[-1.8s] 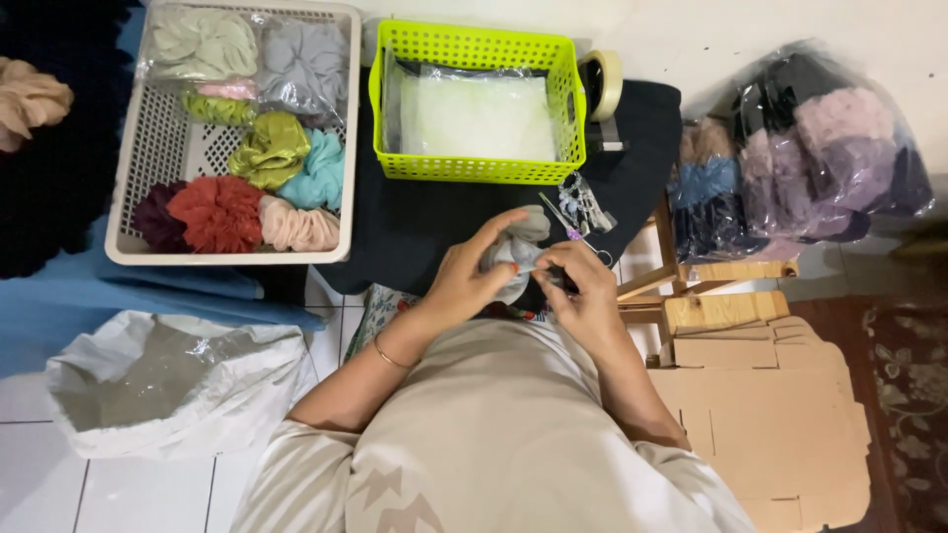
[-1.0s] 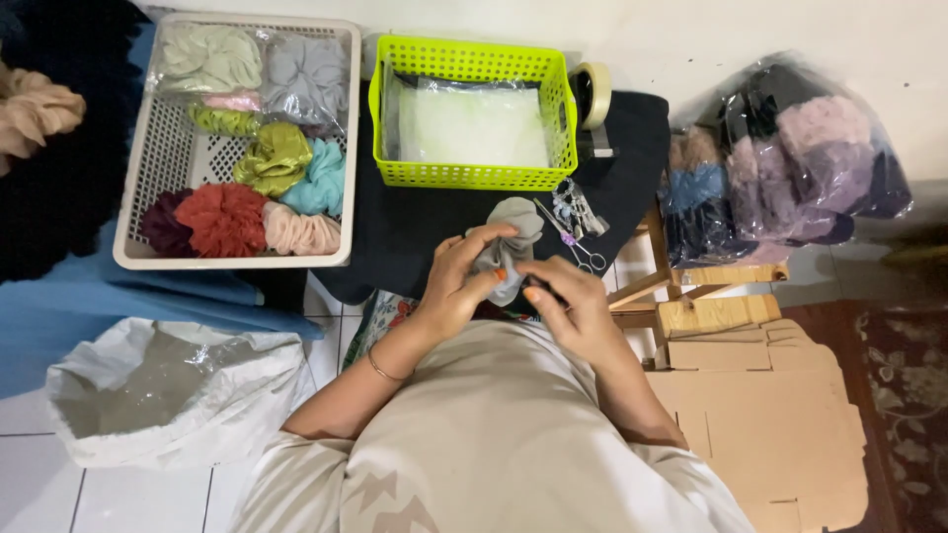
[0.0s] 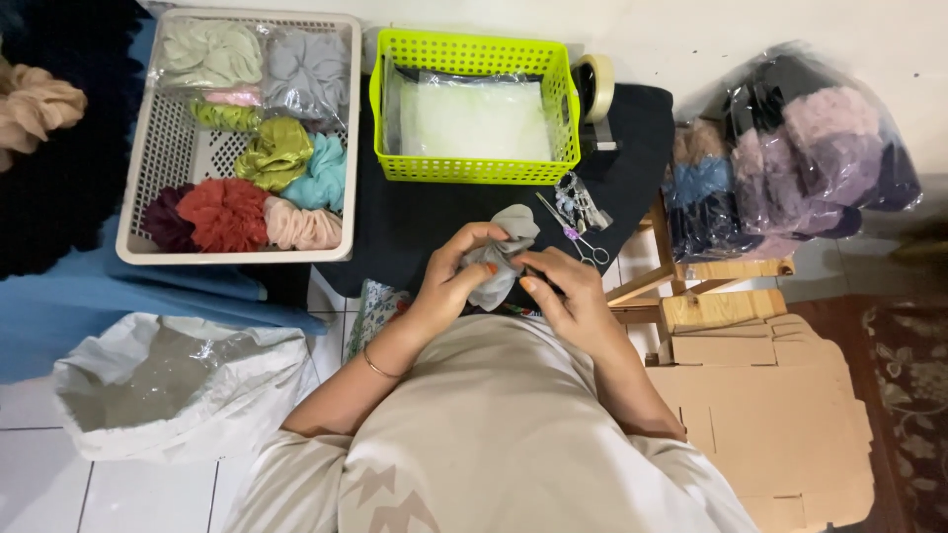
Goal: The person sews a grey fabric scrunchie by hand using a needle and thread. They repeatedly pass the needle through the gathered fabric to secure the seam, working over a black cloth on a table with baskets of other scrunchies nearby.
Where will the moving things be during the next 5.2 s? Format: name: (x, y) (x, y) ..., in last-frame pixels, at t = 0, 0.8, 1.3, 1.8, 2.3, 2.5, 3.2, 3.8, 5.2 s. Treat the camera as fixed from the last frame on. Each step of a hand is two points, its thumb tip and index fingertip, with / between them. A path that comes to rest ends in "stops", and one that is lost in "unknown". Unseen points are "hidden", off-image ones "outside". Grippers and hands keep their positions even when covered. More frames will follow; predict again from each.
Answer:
left hand: (496, 265)/(505, 235) (491, 273)/(499, 254) (496, 263)/(499, 250) (493, 267)/(498, 245) (499, 271)/(500, 258) (498, 273)/(503, 253) (495, 279)/(506, 221) (501, 278)/(507, 225) (487, 274)/(503, 245)
right hand: (524, 278)/(512, 259) (539, 272)/(524, 247) (520, 282)/(506, 264) (542, 271)/(529, 250) (528, 276)/(511, 259) (518, 278)/(507, 261) (536, 285)/(522, 266) (519, 285)/(512, 264) (545, 274)/(529, 261)

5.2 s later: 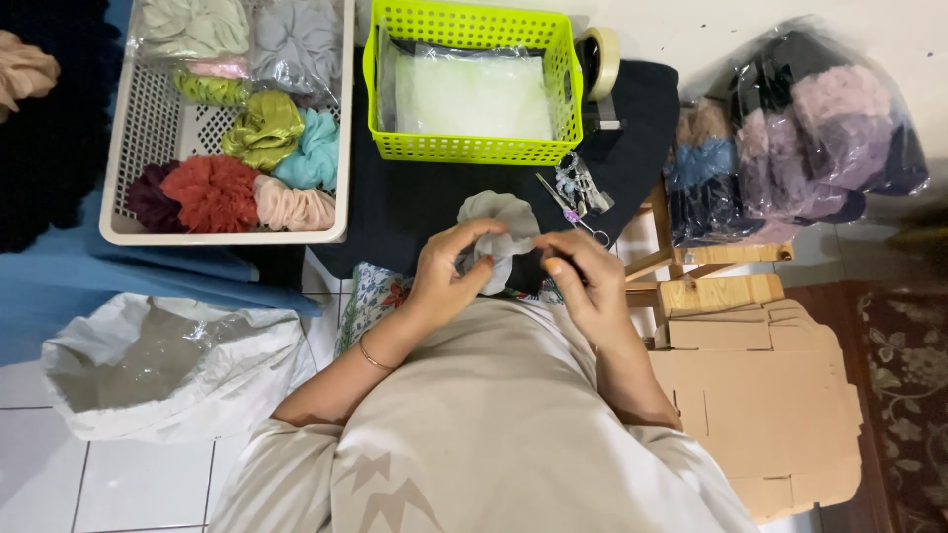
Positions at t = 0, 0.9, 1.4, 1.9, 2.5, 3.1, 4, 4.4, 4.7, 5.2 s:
small black thread snips: (563, 262) (552, 276) (545, 284) (550, 276) hidden hidden (543, 261) (553, 266) (561, 269) (548, 293)
left hand: (486, 259)/(504, 230) (499, 266)/(504, 232) (496, 254)/(498, 222) (501, 267)/(492, 255) (504, 276)/(492, 259) (501, 283)/(494, 242) (505, 269)/(501, 256) (501, 271)/(497, 219) (501, 272)/(494, 201) (503, 267)/(494, 196)
right hand: (547, 261)/(530, 246) (533, 266)/(518, 262) (528, 284)/(514, 265) (535, 283)/(519, 262) (538, 261)/(522, 251) (529, 258)/(510, 239) (543, 256)/(521, 235) (536, 257)/(519, 251) (546, 266)/(533, 245) (531, 290)/(516, 266)

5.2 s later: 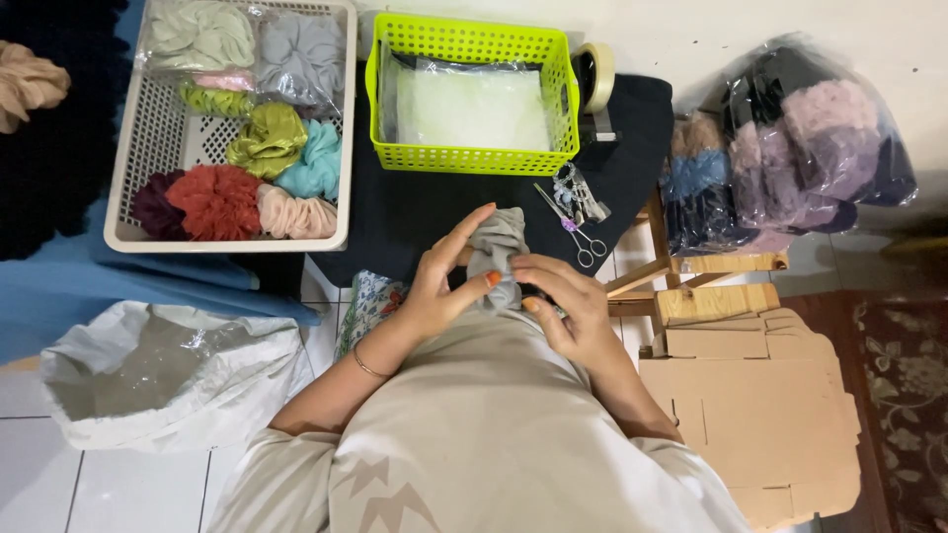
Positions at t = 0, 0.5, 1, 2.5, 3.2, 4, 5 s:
small black thread snips: (544, 299) (545, 292) (535, 284) hidden hidden (540, 274) (548, 279)
left hand: (499, 275)/(491, 205) (497, 265)/(490, 205) (492, 275)/(492, 212) (489, 270)/(490, 209) (488, 274)/(487, 197) (496, 282)/(503, 218) (499, 272)/(489, 236)
right hand: (527, 296)/(512, 274) (530, 292)/(512, 267) (516, 279)/(505, 255) (522, 272)/(505, 267) (504, 274)/(521, 261) (523, 267)/(507, 255) (525, 274)/(515, 260)

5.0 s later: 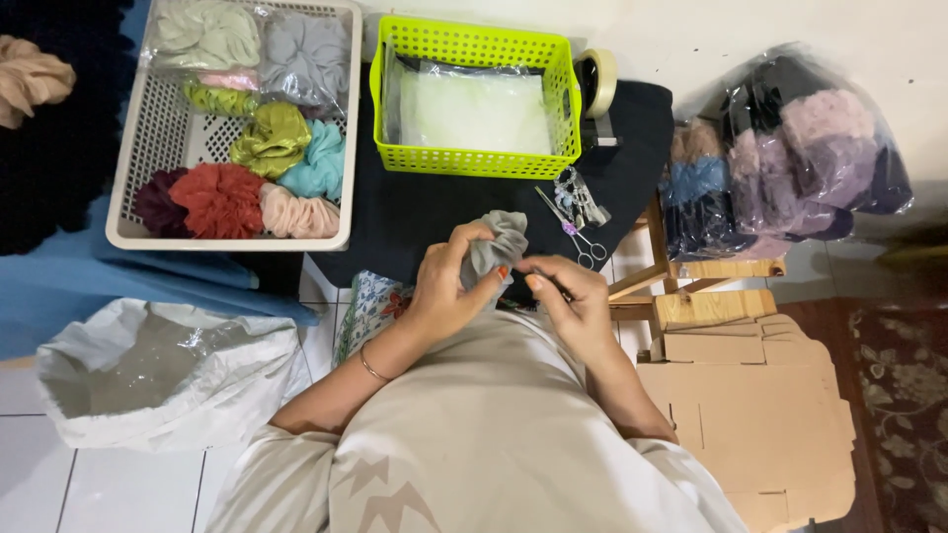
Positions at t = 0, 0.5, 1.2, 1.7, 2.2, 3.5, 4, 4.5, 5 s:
grey fabric scrunchie: (495, 249) (498, 251) (503, 263) (506, 265) (502, 256) (500, 259) (496, 249) (497, 256) (507, 283)
left hand: (501, 275)/(493, 240) (506, 282)/(507, 264) (510, 288)/(499, 259) (506, 275)/(506, 239) (500, 268)/(506, 248) (497, 264)/(491, 231) (496, 274)/(498, 237) (497, 275)/(497, 239) (497, 270)/(500, 267)
right hand: (528, 278)/(518, 263) (536, 275)/(521, 249) (552, 271)/(540, 258) (522, 288)/(511, 264) (528, 299)/(515, 275) (516, 288)/(500, 269) (525, 275)/(512, 257) (543, 269)/(529, 254) (530, 275)/(513, 260)

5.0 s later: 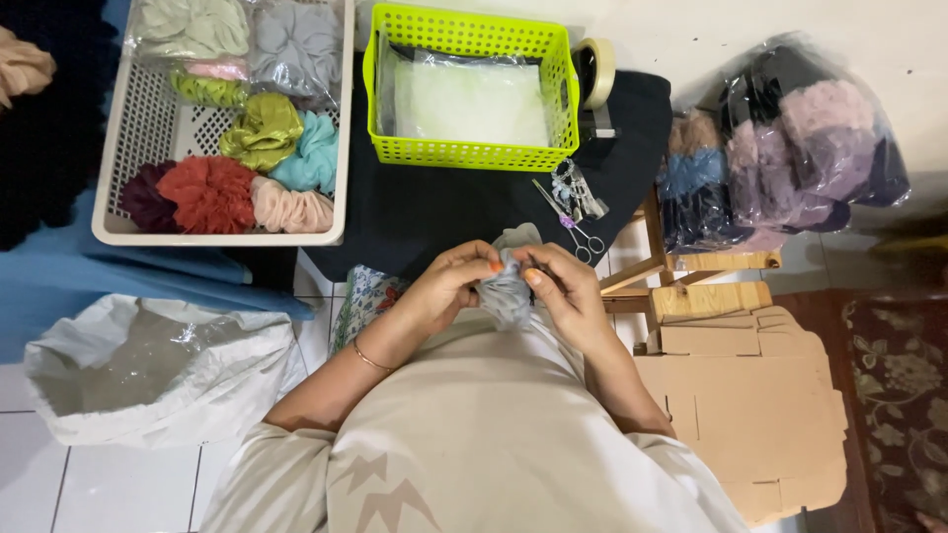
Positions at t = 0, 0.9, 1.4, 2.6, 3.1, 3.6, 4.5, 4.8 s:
grey fabric scrunchie: (507, 277) (488, 239) (498, 241) (499, 268) (497, 255) (483, 241) (489, 250) (490, 252)
small black thread snips: hidden hidden (536, 285) (536, 297) (545, 285) (556, 287) (538, 290) (537, 289)
left hand: (496, 263)/(499, 260) (494, 269)/(491, 231) (500, 262)/(499, 229) (496, 267)/(507, 217) (496, 268)/(502, 215) (491, 264)/(497, 215) (489, 269)/(496, 214) (490, 277)/(500, 221)
right hand: (530, 269)/(513, 253) (518, 265)/(503, 258) (512, 282)/(500, 259) (514, 295)/(499, 278) (533, 283)/(517, 267) (535, 288)/(522, 263) (521, 290)/(506, 268) (524, 276)/(509, 265)

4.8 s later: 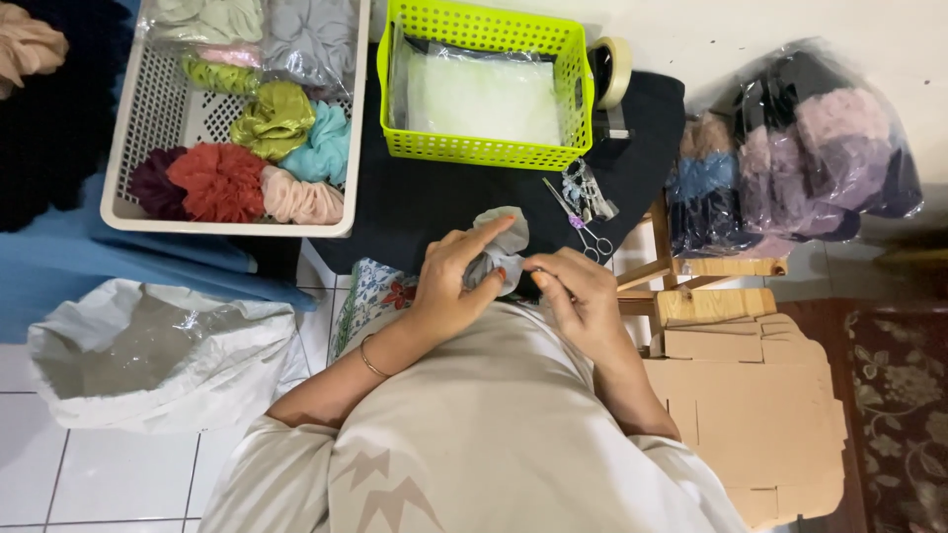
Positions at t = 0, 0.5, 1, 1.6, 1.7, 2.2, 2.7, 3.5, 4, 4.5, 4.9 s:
small black thread snips: (546, 289) (544, 288) (562, 276) (544, 293) (547, 292) (552, 281) (540, 286) (538, 285) (553, 276) (551, 284) (548, 290)
left hand: (498, 275)/(510, 219) (492, 264)/(504, 221) (491, 267)/(505, 216) (495, 258)/(505, 207) (498, 266)/(507, 208) (494, 275)/(501, 207) (492, 264)/(502, 220) (497, 265)/(504, 230) (498, 269)/(500, 263) (489, 272)/(481, 270) (494, 267)/(494, 255)
right hand: (533, 276)/(518, 264) (522, 285)/(508, 264) (543, 273)/(527, 258) (523, 291)/(508, 271) (526, 288)/(508, 269) (524, 274)/(510, 265) (519, 280)/(503, 262) (521, 280)/(502, 271) (534, 269)/(516, 254) (547, 260)/(530, 253) (529, 287)/(514, 266)

